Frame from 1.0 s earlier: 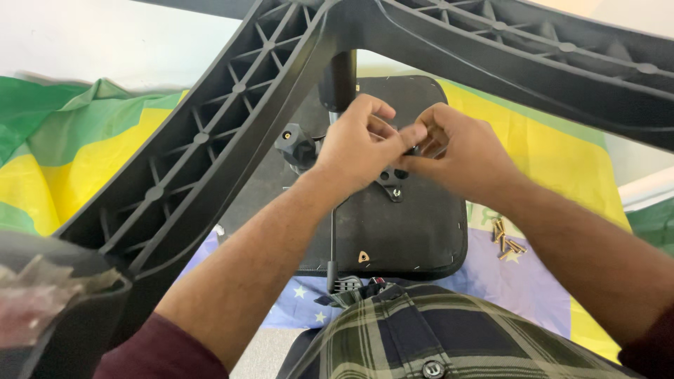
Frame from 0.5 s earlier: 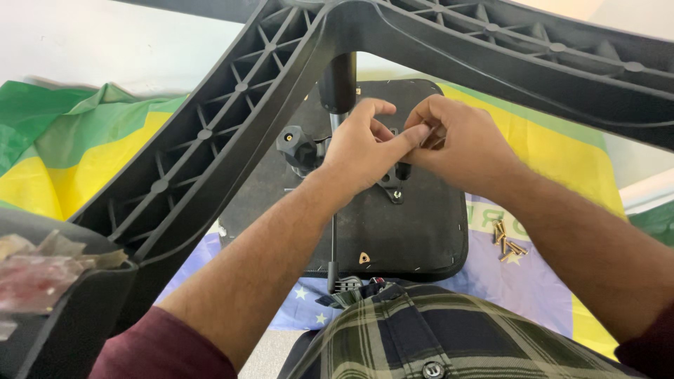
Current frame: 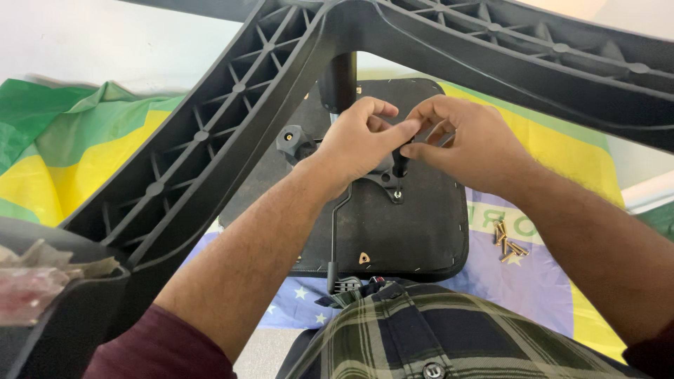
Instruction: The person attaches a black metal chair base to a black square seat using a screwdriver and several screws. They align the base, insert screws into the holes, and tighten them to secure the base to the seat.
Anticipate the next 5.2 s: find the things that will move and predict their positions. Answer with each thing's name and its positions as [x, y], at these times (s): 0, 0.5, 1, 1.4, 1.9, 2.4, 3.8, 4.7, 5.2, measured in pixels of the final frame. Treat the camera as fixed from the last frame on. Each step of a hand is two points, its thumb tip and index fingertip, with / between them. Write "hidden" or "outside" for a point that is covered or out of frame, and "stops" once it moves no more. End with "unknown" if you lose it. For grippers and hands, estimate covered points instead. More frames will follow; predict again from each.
black-handled screwdriver: [401, 161] [405, 167] [404, 164] [406, 162] [410, 164] [411, 164] [416, 160] [409, 159] [404, 161]
left hand: [412, 130]/[391, 114] [423, 143]/[401, 115] [417, 139]/[400, 115] [423, 145]/[399, 130] [427, 144]/[404, 122] [428, 138]/[410, 116] [81, 261]/[79, 295] [89, 273]/[90, 297] [149, 229]/[152, 250]
right hand: [410, 158]/[417, 134] [408, 163]/[418, 135] [409, 158]/[410, 132] [403, 173]/[414, 137] [406, 173]/[410, 135] [413, 173]/[415, 134] [425, 158]/[415, 138] [413, 156]/[404, 135] [395, 161]/[398, 143]

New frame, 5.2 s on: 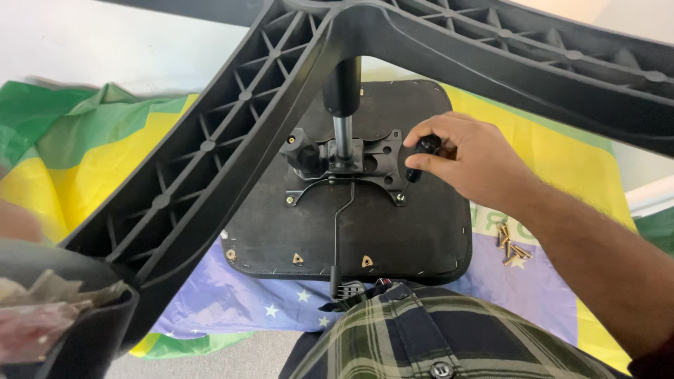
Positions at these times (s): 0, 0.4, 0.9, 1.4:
left hand: [167, 226]/[170, 247] [362, 168]/[338, 179] [426, 150]/[400, 136] [422, 140]/[407, 129]
right hand: [409, 163]/[412, 145] [418, 169]/[417, 141] [412, 172]/[406, 136] [405, 176]/[403, 134]

